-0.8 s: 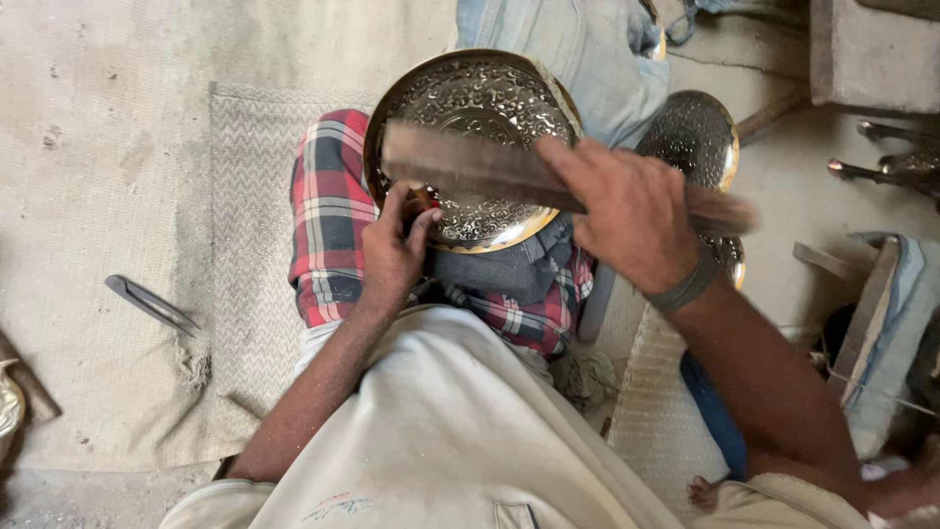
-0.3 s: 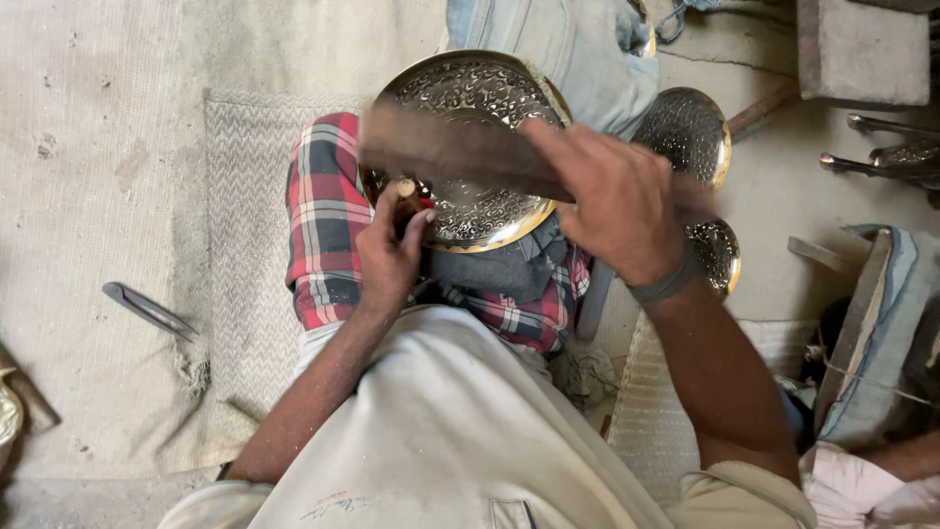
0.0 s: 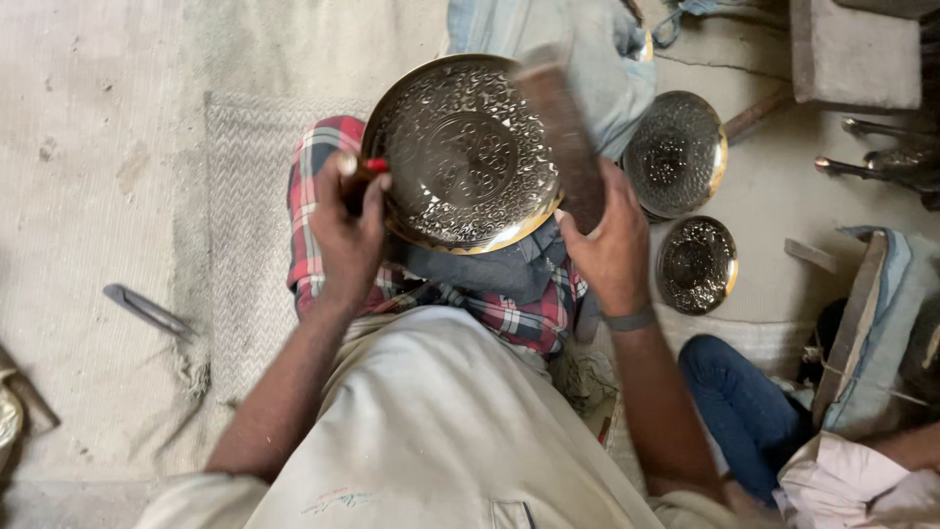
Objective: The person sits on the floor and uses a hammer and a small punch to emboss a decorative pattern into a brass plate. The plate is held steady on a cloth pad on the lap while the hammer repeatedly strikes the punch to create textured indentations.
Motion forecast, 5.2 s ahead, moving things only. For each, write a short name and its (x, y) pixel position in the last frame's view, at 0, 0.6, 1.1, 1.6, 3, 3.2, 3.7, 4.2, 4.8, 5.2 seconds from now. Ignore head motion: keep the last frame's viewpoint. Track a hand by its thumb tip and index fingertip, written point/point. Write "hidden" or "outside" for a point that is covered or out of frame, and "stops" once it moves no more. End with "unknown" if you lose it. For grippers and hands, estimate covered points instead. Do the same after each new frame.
wooden mallet bar: (573, 162) (567, 134) (575, 147) (583, 276) (601, 284) (590, 300) (604, 292) (572, 297) (589, 296) (586, 242)
small orange and red punch: (361, 168) (395, 166) (429, 168) (499, 225) (501, 229) (501, 230) (499, 230) (500, 236) (487, 167) (485, 180)
left hand: (387, 178)/(366, 155) (421, 192)/(396, 152) (439, 194)/(435, 151) (489, 239)/(522, 208) (493, 236)/(525, 212) (492, 238)/(525, 214) (488, 238)/(523, 219) (480, 245)/(521, 224) (490, 195)/(497, 152) (483, 203)/(487, 163)
right hand: (556, 213)/(587, 157) (560, 182)/(594, 134) (545, 195)/(573, 158) (568, 300)/(585, 270) (585, 320)/(613, 280) (587, 315)/(613, 276) (579, 320)/(604, 285) (569, 323)/(599, 293) (550, 314)/(590, 282) (582, 264)/(607, 214)

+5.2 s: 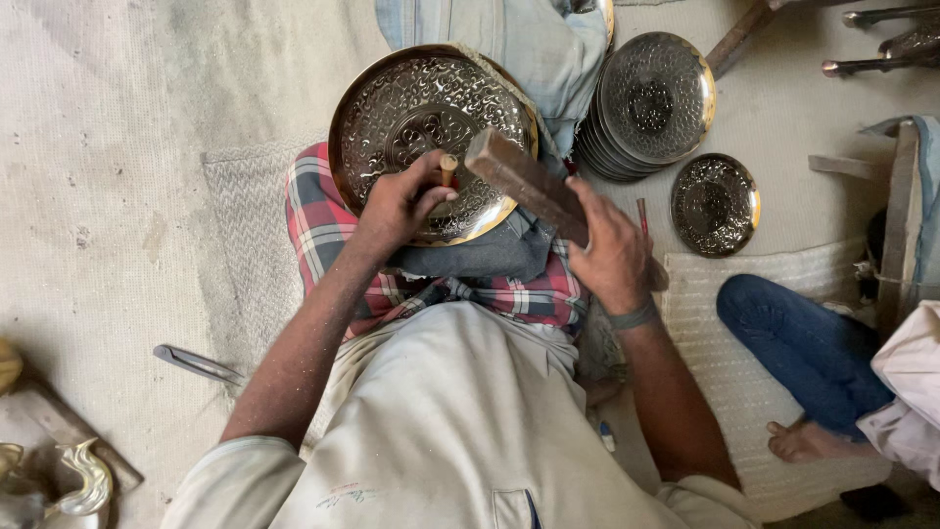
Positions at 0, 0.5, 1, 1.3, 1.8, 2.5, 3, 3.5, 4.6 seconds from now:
wooden mallet bar: (566, 210) (556, 174) (588, 196) (564, 172) (583, 190) (570, 213) (574, 204) (583, 224) (648, 196)
small orange and red punch: (448, 172) (448, 169) (452, 177) (452, 168) (454, 174) (472, 178) stops
left hand: (452, 195)/(446, 155) (450, 190)/(450, 151) (453, 191)/(454, 150) (454, 191)/(456, 151) (456, 193)/(456, 151) (470, 203)/(480, 160) (471, 202)/(482, 165) (470, 206)/(483, 167) (466, 208)/(480, 170)
right hand: (569, 233)/(578, 176) (576, 211)/(579, 148) (584, 218)/(582, 151) (588, 221)/(583, 161) (589, 216)/(588, 154) (576, 248)/(590, 192) (586, 241)/(601, 183) (590, 246)/(598, 192) (595, 231)/(626, 198)

